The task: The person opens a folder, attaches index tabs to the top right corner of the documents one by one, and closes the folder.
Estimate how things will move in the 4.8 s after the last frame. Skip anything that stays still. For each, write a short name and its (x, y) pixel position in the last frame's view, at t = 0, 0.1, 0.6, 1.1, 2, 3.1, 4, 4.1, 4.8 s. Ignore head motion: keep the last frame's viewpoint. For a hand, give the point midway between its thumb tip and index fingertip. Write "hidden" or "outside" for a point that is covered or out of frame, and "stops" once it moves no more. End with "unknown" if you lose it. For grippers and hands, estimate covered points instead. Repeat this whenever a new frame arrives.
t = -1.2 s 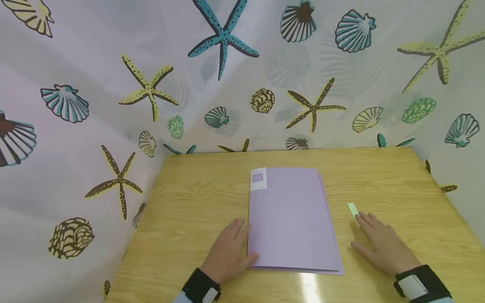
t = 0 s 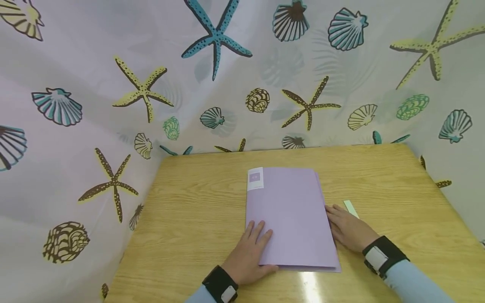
purple folder: (289, 218) (290, 217) (294, 212) (284, 212) (262, 215) (264, 221) stops
left hand: (275, 244) (275, 243) (273, 238) (259, 230) (201, 211) (238, 239) (243, 237) (245, 237) (263, 240)
right hand: (323, 215) (322, 215) (316, 220) (310, 227) (310, 227) (317, 229) (340, 206) (347, 205) (355, 215)

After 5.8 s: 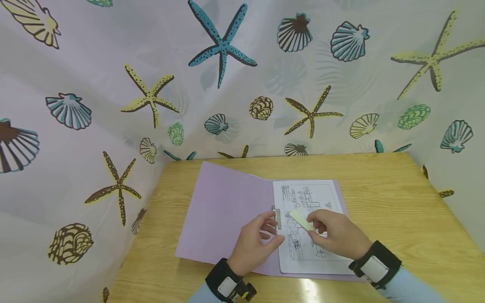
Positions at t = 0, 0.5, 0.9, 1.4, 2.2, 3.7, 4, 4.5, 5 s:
pale green pad of index tabs: (301, 221) (286, 229) (282, 229) (280, 228) (281, 230) (292, 227) (296, 225) (332, 215) (361, 221)
left hand: (280, 220) (287, 223) (285, 226) (283, 224) (284, 226) (275, 225) (269, 224) stops
right hand: (306, 224) (293, 229) (288, 228) (288, 225) (287, 226) (286, 223) (291, 222) (330, 213) (359, 215)

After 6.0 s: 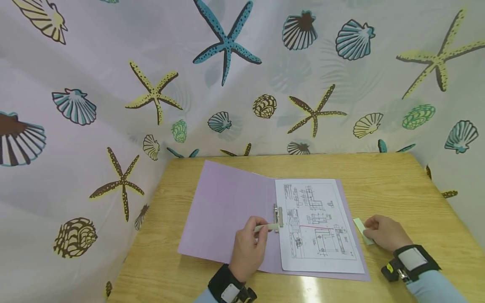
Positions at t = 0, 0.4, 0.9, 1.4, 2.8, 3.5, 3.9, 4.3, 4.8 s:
single pale green index tab: (268, 226) (268, 227) (274, 231) (283, 234) (295, 238) (314, 218) (333, 199) (334, 196) (334, 195)
left hand: (268, 222) (267, 222) (277, 227) (282, 229) (289, 233) (291, 232) (300, 249) (301, 257) (301, 258)
right hand: (361, 224) (362, 221) (307, 219) (284, 231) (302, 230) (310, 211) (330, 194) stops

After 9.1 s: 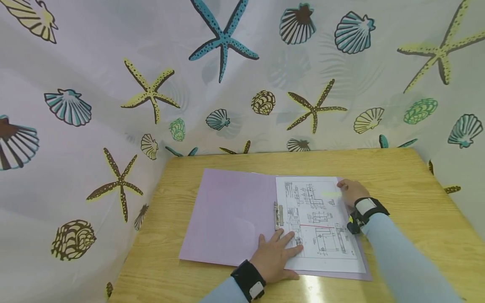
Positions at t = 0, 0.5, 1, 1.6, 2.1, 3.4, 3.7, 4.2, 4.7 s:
right hand: (337, 185) (343, 181) (321, 196) (323, 196) (316, 211) (325, 218) stops

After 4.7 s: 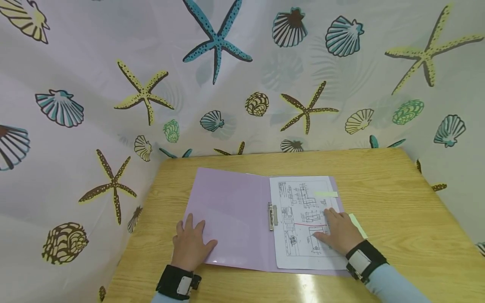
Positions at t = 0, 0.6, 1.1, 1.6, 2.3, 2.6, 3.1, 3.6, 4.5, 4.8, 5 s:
single pale green index tab: (325, 194) (325, 194) (324, 196) (325, 190) (327, 189) (323, 184) (289, 167) (251, 173) (235, 188) stops
technical drawing sheet with straight red line: (309, 221) (308, 221) (307, 221) (309, 220) (311, 221) (308, 220) (294, 216) (271, 213) (258, 218) stops
right hand: (317, 218) (317, 219) (315, 220) (321, 214) (337, 210) (328, 204) (299, 209) (281, 224) unknown

